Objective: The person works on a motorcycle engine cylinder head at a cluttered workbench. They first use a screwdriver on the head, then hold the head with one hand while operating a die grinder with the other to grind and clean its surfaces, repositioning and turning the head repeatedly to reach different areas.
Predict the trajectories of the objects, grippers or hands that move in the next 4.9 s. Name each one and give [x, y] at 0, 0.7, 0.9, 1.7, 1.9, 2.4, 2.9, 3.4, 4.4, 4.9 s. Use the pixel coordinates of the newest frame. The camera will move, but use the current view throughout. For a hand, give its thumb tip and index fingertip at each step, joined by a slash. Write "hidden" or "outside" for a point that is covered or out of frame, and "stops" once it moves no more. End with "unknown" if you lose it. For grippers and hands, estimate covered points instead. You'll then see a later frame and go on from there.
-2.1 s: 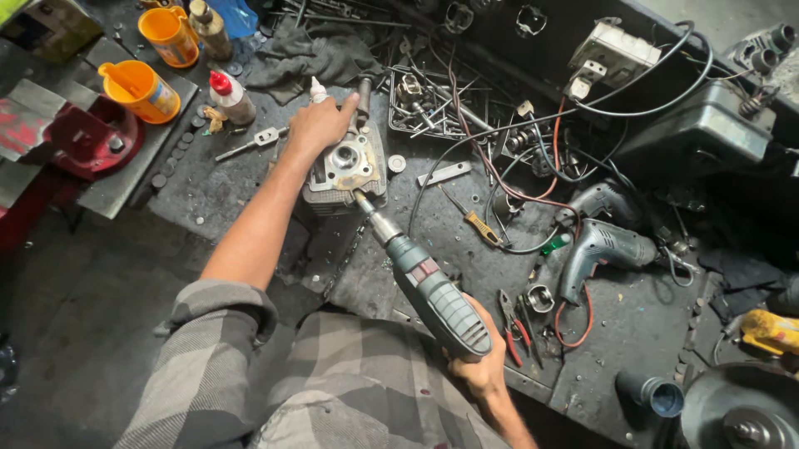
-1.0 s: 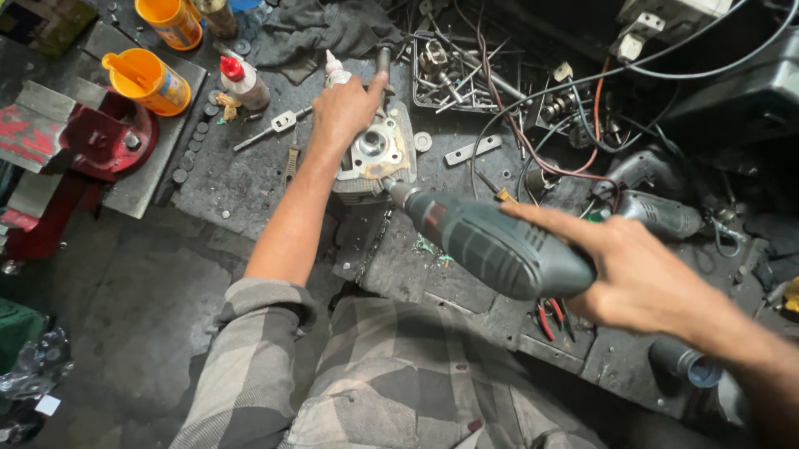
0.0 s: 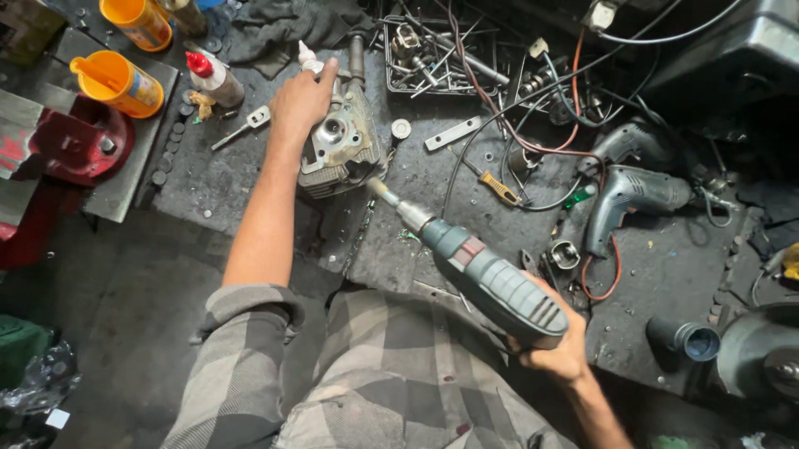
metal engine cylinder head: [340, 143] [340, 144] [339, 142] [344, 136] [348, 135] [346, 129] [344, 123] [345, 118] [356, 139] [358, 145]
teal electric drill with grinding bit: [487, 274] [414, 281] [415, 280] [463, 232] [457, 243] [425, 260] [416, 262] [416, 263] [449, 262] [479, 225]
left hand: [335, 61]/[318, 79] [333, 63]/[316, 83] [334, 63]/[317, 79] [352, 61]/[323, 77] [356, 63]/[324, 80] [364, 54]/[337, 73] [369, 50]/[336, 68] [370, 50]/[342, 71] [358, 60]/[330, 78] [364, 65]/[336, 80]
right hand: [528, 357]/[522, 279] [456, 332]/[450, 271] [457, 327]/[451, 272] [483, 299]/[471, 271] [470, 300]/[466, 264] [449, 298]/[456, 252] [444, 303]/[448, 254] [446, 302]/[447, 257] [492, 321]/[477, 245] [554, 286]/[494, 189]

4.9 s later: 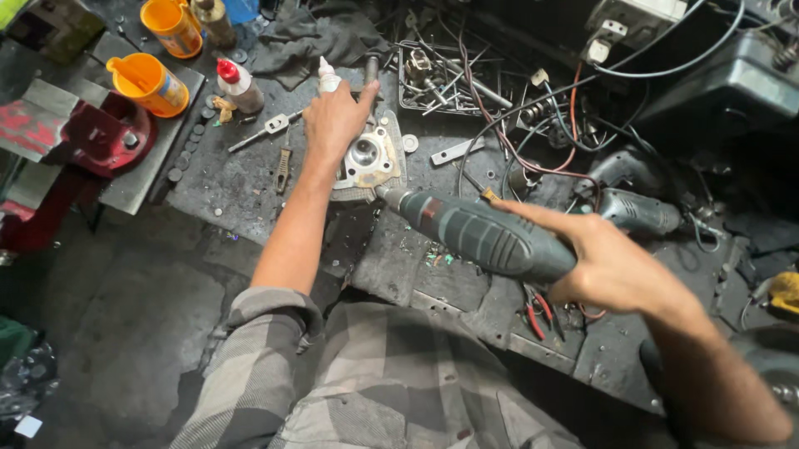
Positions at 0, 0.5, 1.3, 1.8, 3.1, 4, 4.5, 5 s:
metal engine cylinder head: [366, 158] [373, 193] [401, 245] [365, 202] [370, 200] [360, 204] [381, 276] [388, 285]
teal electric drill with grinding bit: [481, 233] [536, 285] [465, 257] [513, 293] [456, 261] [540, 312] [583, 310] [568, 306]
left hand: [377, 84]/[349, 97] [369, 138]/[335, 132] [392, 217]/[381, 196] [361, 189]/[345, 158] [381, 192]/[382, 165] [334, 177]/[341, 148] [305, 241]/[349, 217] [339, 247]/[380, 232]
right hand: [552, 293]/[496, 201] [585, 369]/[548, 311] [483, 319]/[499, 275] [529, 369]/[542, 299] [534, 326]/[470, 240] [547, 397]/[534, 336] [571, 403]/[564, 341] [563, 401]/[554, 338]

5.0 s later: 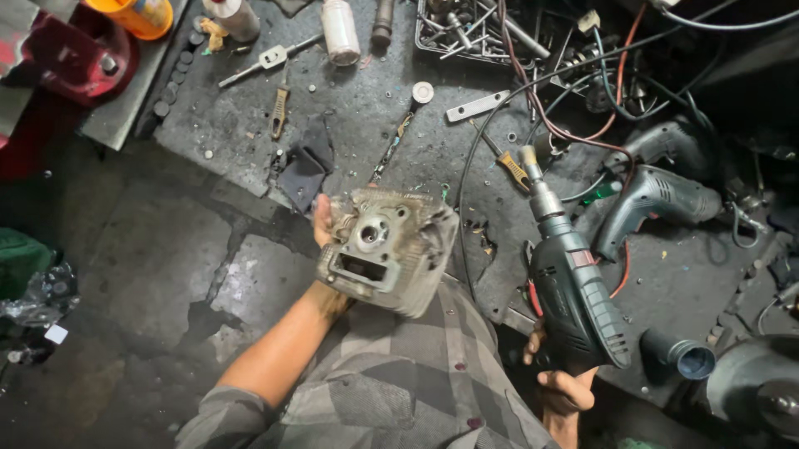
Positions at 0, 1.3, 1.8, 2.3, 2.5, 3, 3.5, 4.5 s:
metal engine cylinder head: [385, 249] [351, 190] [353, 170] [354, 183] [362, 185] [369, 184] [371, 189] [372, 180]
teal electric drill with grinding bit: [574, 289] [540, 276] [709, 202] [723, 174] stops
left hand: [336, 205]/[381, 192] [348, 166]/[348, 133] [352, 146]/[360, 117] [355, 162]/[358, 125] [362, 185]/[362, 128] [359, 167]/[350, 132] [366, 189]/[372, 132] [348, 152]/[339, 130]
right hand: [551, 380]/[553, 318] [505, 355]/[551, 297] [634, 228]/[710, 198] [612, 191]/[687, 171] [577, 227]/[607, 205] [436, 251]/[431, 223] [418, 255]/[408, 237] [424, 248]/[417, 229]

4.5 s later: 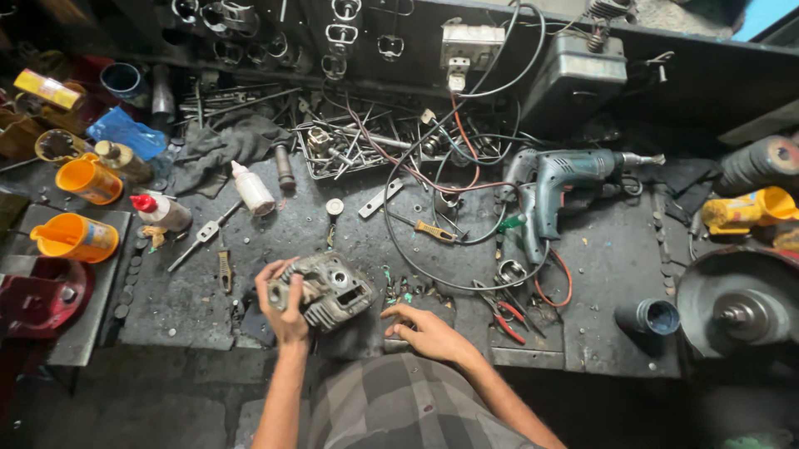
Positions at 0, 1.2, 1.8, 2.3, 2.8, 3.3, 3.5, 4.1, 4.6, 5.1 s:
metal engine cylinder head: [325, 291] [322, 275] [323, 275] [323, 278] [322, 276] [321, 275] [322, 276] [323, 275] [323, 274] [339, 288]
yellow-handled screwdriver: [427, 228] [484, 221] [415, 204] [415, 211] [416, 208] [542, 202] [688, 298] [404, 199] stops
left hand: [295, 277]/[282, 263] [305, 271]/[282, 257] [306, 273]/[282, 258] [307, 275]/[283, 260] [306, 273]/[282, 258] [307, 271]/[282, 256] [306, 272]/[282, 256] [309, 272]/[285, 257] [310, 272]/[284, 256] [338, 278]/[325, 251]
right hand: [397, 329]/[384, 316] [497, 220]/[505, 209] [408, 228]/[423, 193] [432, 249]/[463, 212] [415, 218]/[424, 195] [560, 217]/[579, 205] [704, 296]/[769, 319] [422, 227]/[419, 192] [412, 276]/[413, 243] [394, 302]/[388, 273]

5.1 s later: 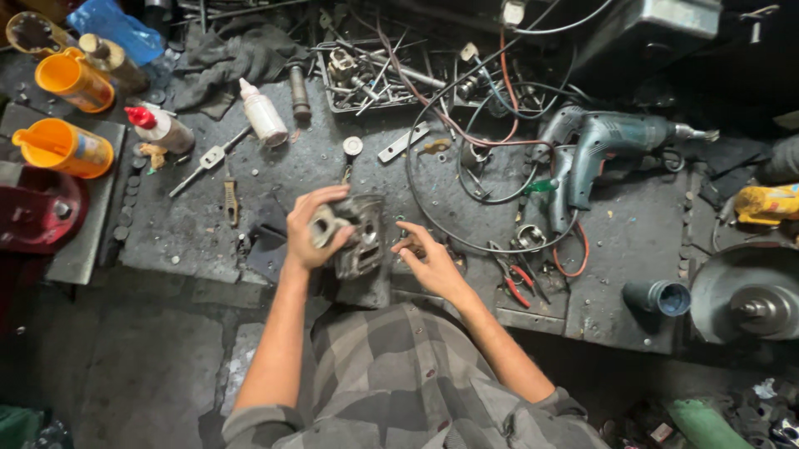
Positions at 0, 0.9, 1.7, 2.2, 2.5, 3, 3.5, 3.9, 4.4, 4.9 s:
small dark gray rag: [267, 252] [223, 160] [208, 112] stops
tray of metal tools and bolts: [375, 77] [375, 77] [402, 59] [400, 51] stops
left hand: [351, 224]/[340, 194] [226, 166]/[214, 131] [367, 72]/[377, 34] [343, 120]/[346, 108] [307, 214]/[324, 193] [344, 205]/[325, 183] [339, 200]/[327, 186] [337, 194]/[325, 183] [341, 192]/[328, 178] [350, 201]/[343, 184]
right hand: [402, 253]/[400, 223] [401, 241]/[412, 214] [436, 256]/[456, 234] [446, 270]/[458, 252] [423, 256]/[429, 237] [371, 270]/[377, 219] [387, 289]/[383, 241] [388, 291]/[381, 243] [397, 289]/[387, 244] [376, 268]/[387, 223]

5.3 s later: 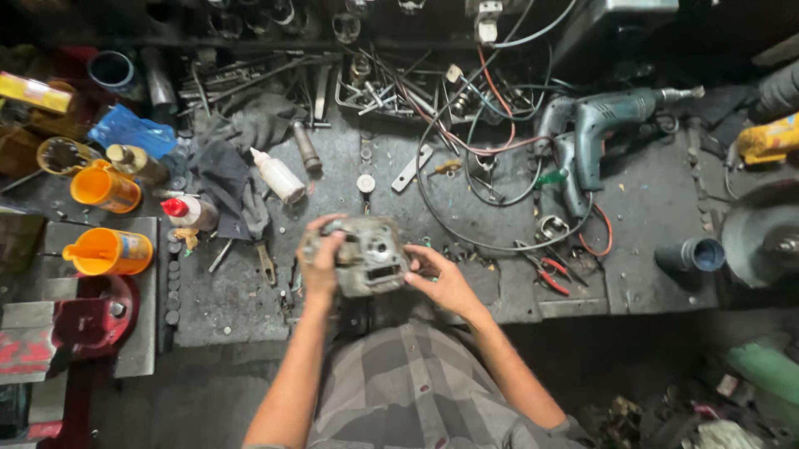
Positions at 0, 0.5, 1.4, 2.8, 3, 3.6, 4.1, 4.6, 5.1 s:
metal engine cylinder head: [362, 256] [343, 256] [343, 267] [301, 277] stops
teal electric drill with grinding bit: [612, 111] [612, 111] [612, 111] [612, 111] [612, 111] [618, 109] [668, 131] [646, 213] [466, 314]
left hand: [337, 237]/[336, 219] [298, 244]/[303, 227] [302, 259]/[295, 236] [249, 276]/[244, 276] [251, 280]/[241, 277] [215, 331]/[204, 309] [205, 334]/[205, 316] [527, 335]/[543, 278] [493, 357]/[455, 301]
right hand: [405, 283]/[405, 249] [394, 287]/[391, 255] [422, 267]/[430, 231] [388, 304]/[371, 271] [388, 295]/[373, 262] [572, 130]/[639, 107] [635, 145]/[682, 126] [650, 337]/[629, 296] [534, 385]/[506, 341]

